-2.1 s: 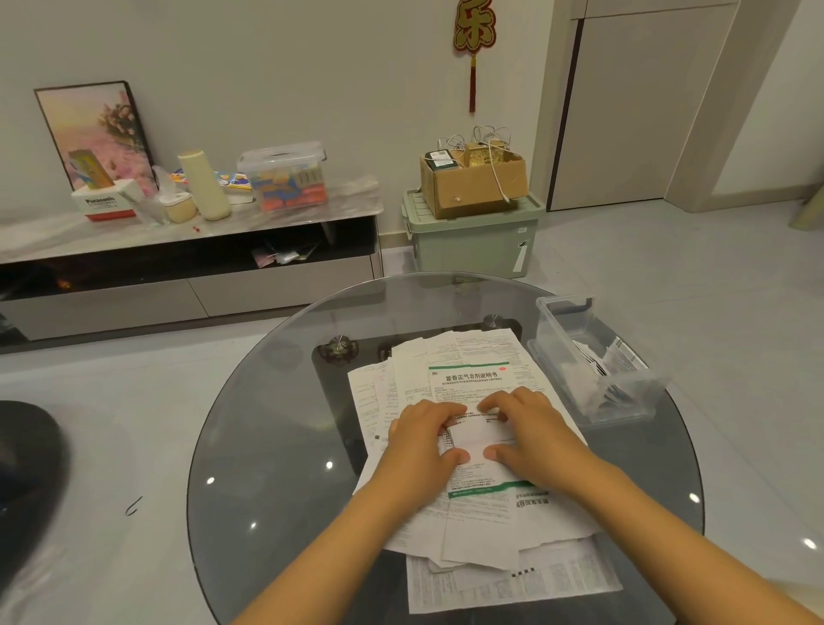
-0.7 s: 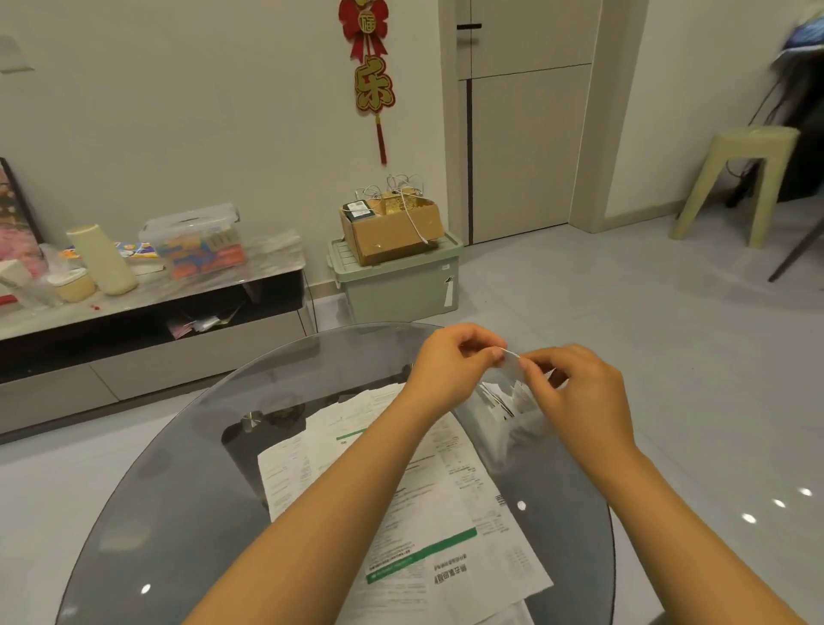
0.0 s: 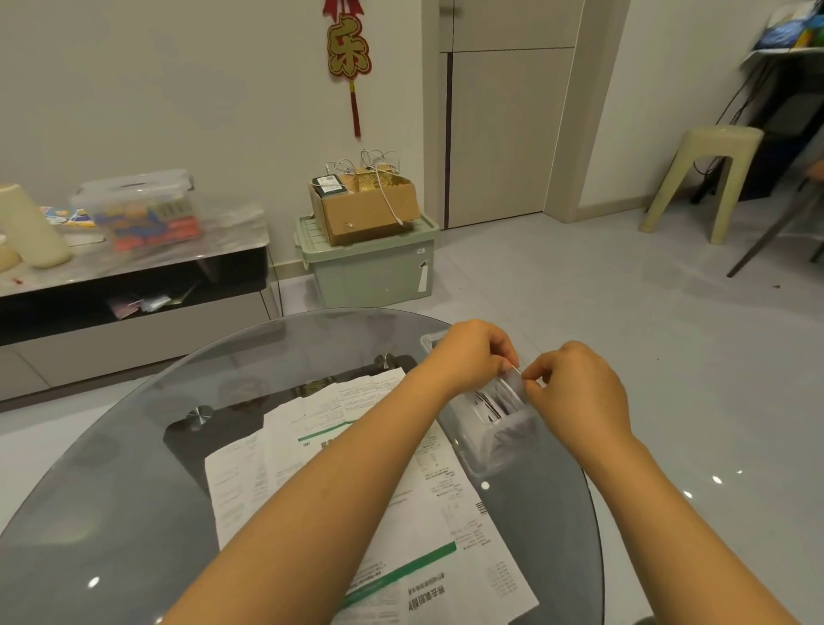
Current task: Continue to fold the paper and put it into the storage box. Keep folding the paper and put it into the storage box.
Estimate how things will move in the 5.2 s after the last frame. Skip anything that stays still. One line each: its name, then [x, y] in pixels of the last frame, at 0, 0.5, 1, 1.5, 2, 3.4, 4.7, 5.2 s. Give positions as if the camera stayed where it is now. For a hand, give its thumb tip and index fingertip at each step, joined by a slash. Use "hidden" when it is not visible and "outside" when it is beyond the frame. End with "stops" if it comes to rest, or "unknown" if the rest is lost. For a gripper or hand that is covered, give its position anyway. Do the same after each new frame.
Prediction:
white leaflet with green stripes: [384, 509] [384, 509] [384, 509] [384, 509] [349, 523] [356, 549] [372, 559] [358, 538]
left hand: [504, 362]/[513, 367] [512, 385]/[516, 381] [488, 357]/[501, 357] [385, 478]/[384, 447] [366, 595]/[365, 503] [359, 564]/[323, 452] [381, 542]/[386, 535] [371, 543]/[356, 466]
right hand: [534, 369]/[525, 373] [532, 375]/[521, 374] [520, 373]/[511, 368] [415, 473]/[406, 446] [380, 588]/[362, 521] [399, 574]/[372, 467] [379, 499]/[375, 516] [368, 549]/[357, 465]

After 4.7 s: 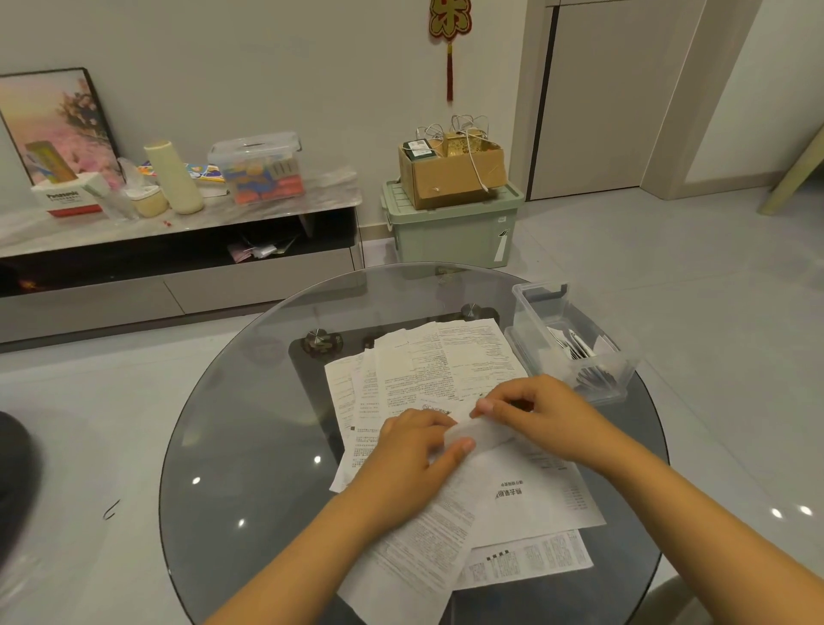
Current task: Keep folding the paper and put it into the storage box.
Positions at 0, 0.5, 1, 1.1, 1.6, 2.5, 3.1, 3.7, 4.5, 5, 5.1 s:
white leaflet with green stripes: [474, 436] [457, 428] [457, 440] [452, 452] [458, 437] [466, 430] [469, 420] [534, 328] [622, 323] [614, 323] [613, 323]
left hand: [473, 437]/[472, 439] [459, 443]/[450, 383] [444, 443]/[458, 432] [430, 445]/[463, 431] [447, 437]/[456, 420] [462, 433]/[450, 412] [460, 415]/[468, 407] [515, 318]/[529, 320] [606, 308]/[617, 312] [599, 321]/[610, 322] [594, 319]/[607, 320]
right hand: [474, 404]/[469, 417] [456, 448]/[449, 384] [464, 436]/[456, 412] [451, 462]/[450, 425] [470, 432]/[473, 436] [475, 442]/[464, 398] [485, 405]/[480, 407] [543, 345]/[540, 344] [638, 327]/[630, 324] stops

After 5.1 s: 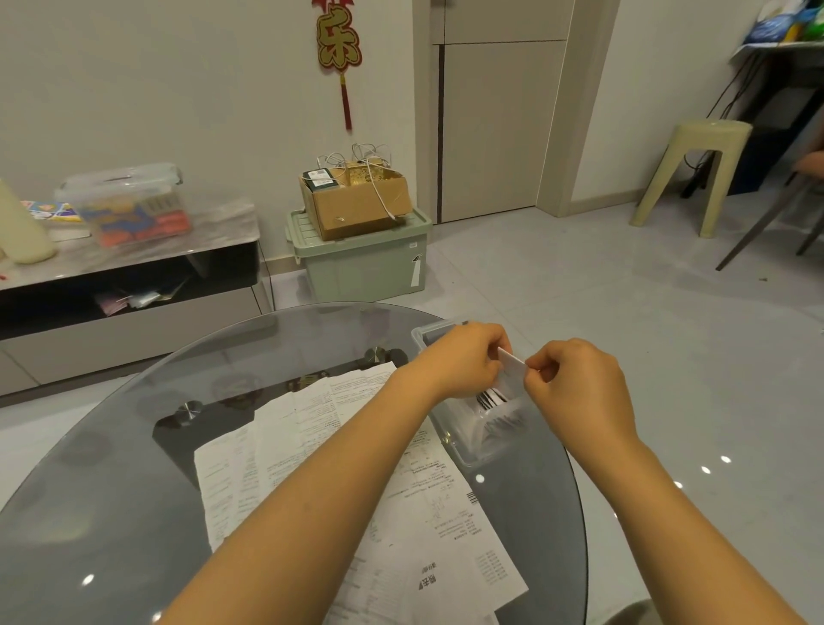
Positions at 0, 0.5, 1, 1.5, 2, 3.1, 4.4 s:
white leaflet with green stripes: [512, 362] [507, 379] [508, 384] hidden hidden hidden hidden
long white printed leaflet: outside outside outside outside outside outside [298, 557]
left hand: [494, 360]/[506, 360] [496, 358]/[505, 362] [499, 372]/[508, 373] [416, 422]/[431, 415] [350, 582]/[351, 482] outside/[349, 563] [292, 571]/[297, 493]
right hand: [538, 364]/[529, 363] [529, 365]/[525, 370] [522, 368]/[519, 372] [451, 415]/[450, 404] [374, 529]/[370, 496] outside/[338, 604] [360, 510]/[330, 506]

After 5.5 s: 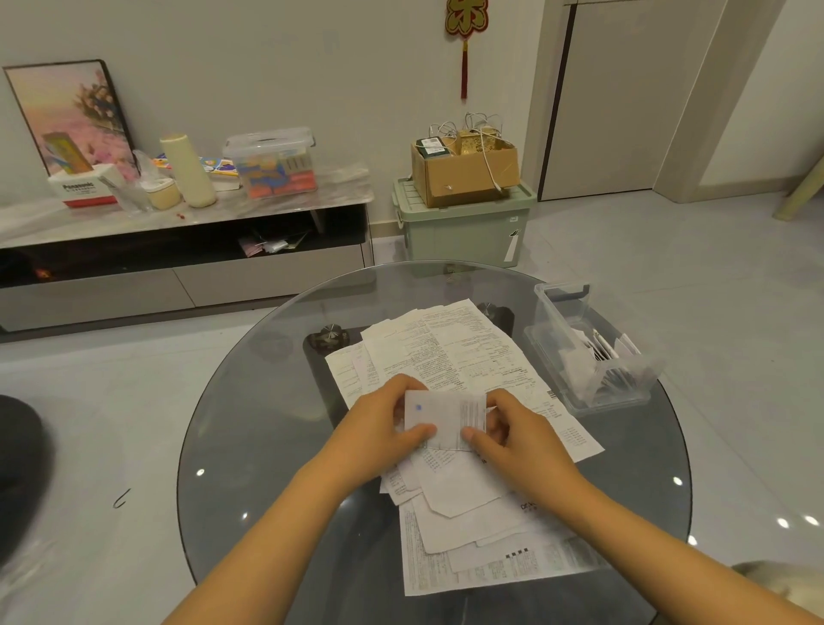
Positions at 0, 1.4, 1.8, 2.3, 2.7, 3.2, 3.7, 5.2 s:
long white printed leaflet: [445, 419] [464, 450] [446, 430] [454, 436] [510, 376] [603, 301] [650, 276] [627, 336]
left hand: [436, 425]/[432, 395] [475, 487]/[466, 451] [447, 445]/[450, 400] [451, 445]/[446, 426] [491, 367]/[491, 363] [572, 298]/[574, 295] [616, 285]/[616, 281] [612, 315]/[631, 312]
right hand: [460, 426]/[469, 409] [475, 428]/[473, 433] [455, 431]/[447, 402] [458, 434]/[459, 407] [519, 359]/[530, 359] [631, 288]/[626, 287] [655, 282]/[649, 289] [650, 319]/[640, 321]

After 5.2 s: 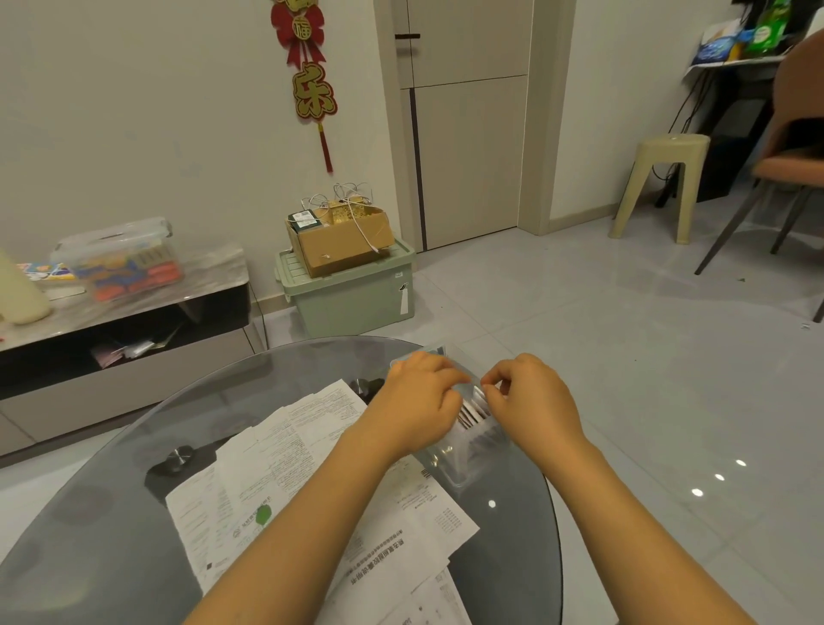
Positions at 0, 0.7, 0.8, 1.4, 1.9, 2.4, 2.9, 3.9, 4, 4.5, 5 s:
white leaflet with green leaf logo: [273, 528] [282, 563] [284, 567] [315, 549] [314, 522] [339, 530] [333, 544] [340, 545] [344, 538] [378, 444] [467, 380]
left hand: [453, 381]/[475, 371] [339, 578]/[329, 497] [334, 592]/[314, 498] [320, 568]/[336, 512] [320, 541]/[303, 470] [348, 568]/[349, 521] [331, 528]/[343, 522] [340, 529]/[346, 513] [340, 519]/[345, 510] [363, 425]/[376, 429] [441, 367]/[454, 372]
right hand: [489, 376]/[483, 378] [374, 507]/[365, 482] [363, 516]/[355, 491] [339, 541]/[337, 494] [329, 526]/[332, 501] [340, 539]/[360, 480] [335, 540]/[359, 528] [337, 533]/[342, 511] [334, 533]/[341, 510] [388, 439]/[386, 435] [489, 382]/[480, 383]

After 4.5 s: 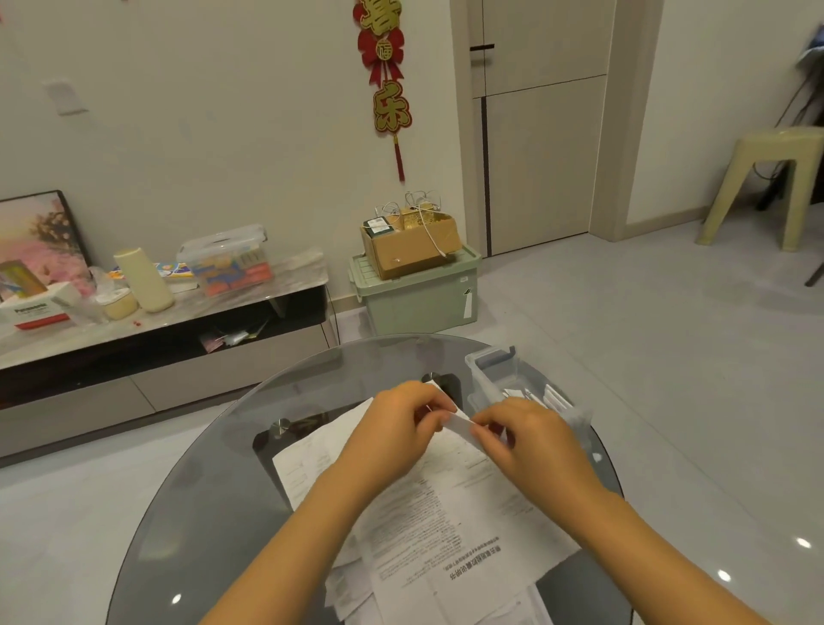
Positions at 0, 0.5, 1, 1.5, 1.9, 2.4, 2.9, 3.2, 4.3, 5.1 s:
white leaflet with green leaf logo: [460, 424] [542, 376] [556, 387] [557, 392] [561, 405] [568, 407] hidden hidden hidden hidden
large white leaflet with black title: [451, 522] [451, 522] [451, 522] [451, 522] [451, 522] [451, 522] [451, 522] [451, 522] [451, 522] [429, 537]
left hand: [445, 408]/[456, 412] [515, 363]/[529, 368] [538, 371]/[545, 377] [547, 378]/[550, 381] [553, 392]/[554, 400] [576, 406]/[564, 402] [561, 382]/[570, 388] [557, 398]/[575, 406] [470, 448]/[489, 432] outside/[438, 507]
right hand: [468, 421]/[465, 418] [563, 379]/[554, 380] [576, 381]/[569, 384] [571, 377]/[570, 381] [575, 384]/[571, 391] [587, 387]/[570, 396] [592, 385]/[574, 393] [594, 385]/[581, 393] [512, 426]/[501, 425] [477, 605]/[442, 516]

